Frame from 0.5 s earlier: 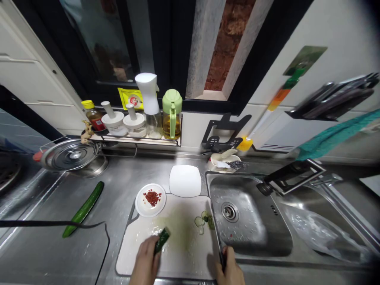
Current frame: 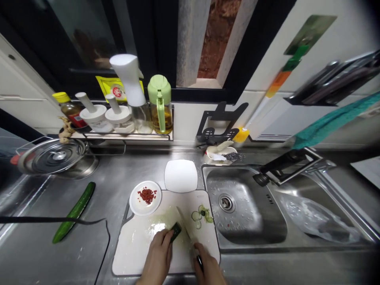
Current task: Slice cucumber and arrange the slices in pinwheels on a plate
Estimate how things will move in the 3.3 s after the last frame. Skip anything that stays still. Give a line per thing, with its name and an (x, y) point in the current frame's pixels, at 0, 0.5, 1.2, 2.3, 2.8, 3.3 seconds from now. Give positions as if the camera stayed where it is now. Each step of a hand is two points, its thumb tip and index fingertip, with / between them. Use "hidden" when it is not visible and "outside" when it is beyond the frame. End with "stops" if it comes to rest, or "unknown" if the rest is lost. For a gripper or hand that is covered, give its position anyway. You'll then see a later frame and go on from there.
cucumber with a cut end: (173, 234) (180, 230) (187, 218) (187, 209) stops
left hand: (169, 243)/(175, 231) (173, 242)/(177, 227) (177, 237)/(181, 229) stops
right hand: (197, 257)/(191, 243) (207, 255)/(195, 240) (207, 256)/(192, 240) unknown

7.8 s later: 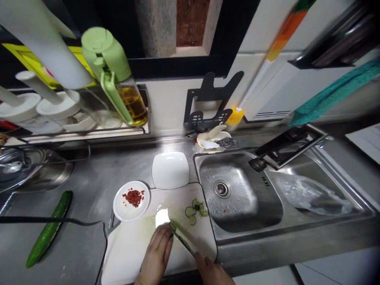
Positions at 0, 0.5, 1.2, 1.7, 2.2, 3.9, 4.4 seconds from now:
kitchen knife with a black handle: hidden hidden (178, 233) (173, 227) (175, 223) hidden (178, 232)

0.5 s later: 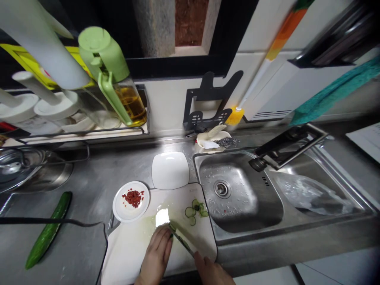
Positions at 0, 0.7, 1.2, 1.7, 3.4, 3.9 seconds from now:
kitchen knife with a black handle: hidden (178, 233) (173, 227) (174, 224) hidden (178, 233)

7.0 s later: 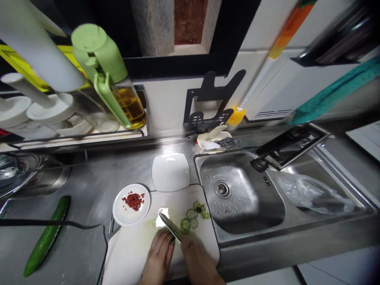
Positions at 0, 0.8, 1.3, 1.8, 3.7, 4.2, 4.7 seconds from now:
kitchen knife with a black handle: (171, 227) (183, 243) (182, 242) (181, 241) hidden hidden hidden
right hand: (193, 249)/(182, 240) (209, 274)/(194, 264) unknown

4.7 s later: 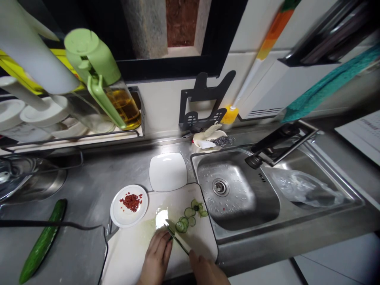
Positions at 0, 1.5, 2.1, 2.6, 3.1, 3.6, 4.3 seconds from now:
cucumber with a cut end: (170, 233) (171, 236) (170, 234) (170, 234) (170, 235) (171, 236) (143, 252)
kitchen knife with a black handle: hidden (178, 232) (181, 240) (180, 239) (176, 235) (169, 226) (170, 224)
left hand: (169, 242)/(172, 234) (169, 242)/(172, 233) (169, 243)/(171, 235) (169, 242)/(172, 235) (168, 242)/(171, 234) (169, 241)/(172, 235) (144, 254)/(142, 238)

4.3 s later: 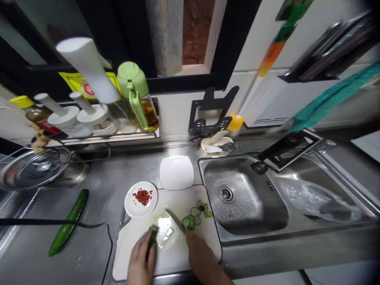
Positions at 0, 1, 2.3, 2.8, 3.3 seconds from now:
cucumber with a cut end: (151, 243) (124, 237) (119, 249) stops
kitchen knife with a black handle: (176, 221) (183, 237) hidden hidden (193, 244)
thin cucumber slice: hidden hidden (180, 219) (180, 220) (167, 224)
left hand: (151, 245)/(150, 230) (131, 238)/(122, 226) (174, 224)/(176, 214) (175, 222)/(179, 221) (160, 223)/(163, 225)
right hand: (196, 244)/(186, 235) (207, 254)/(195, 243) unknown

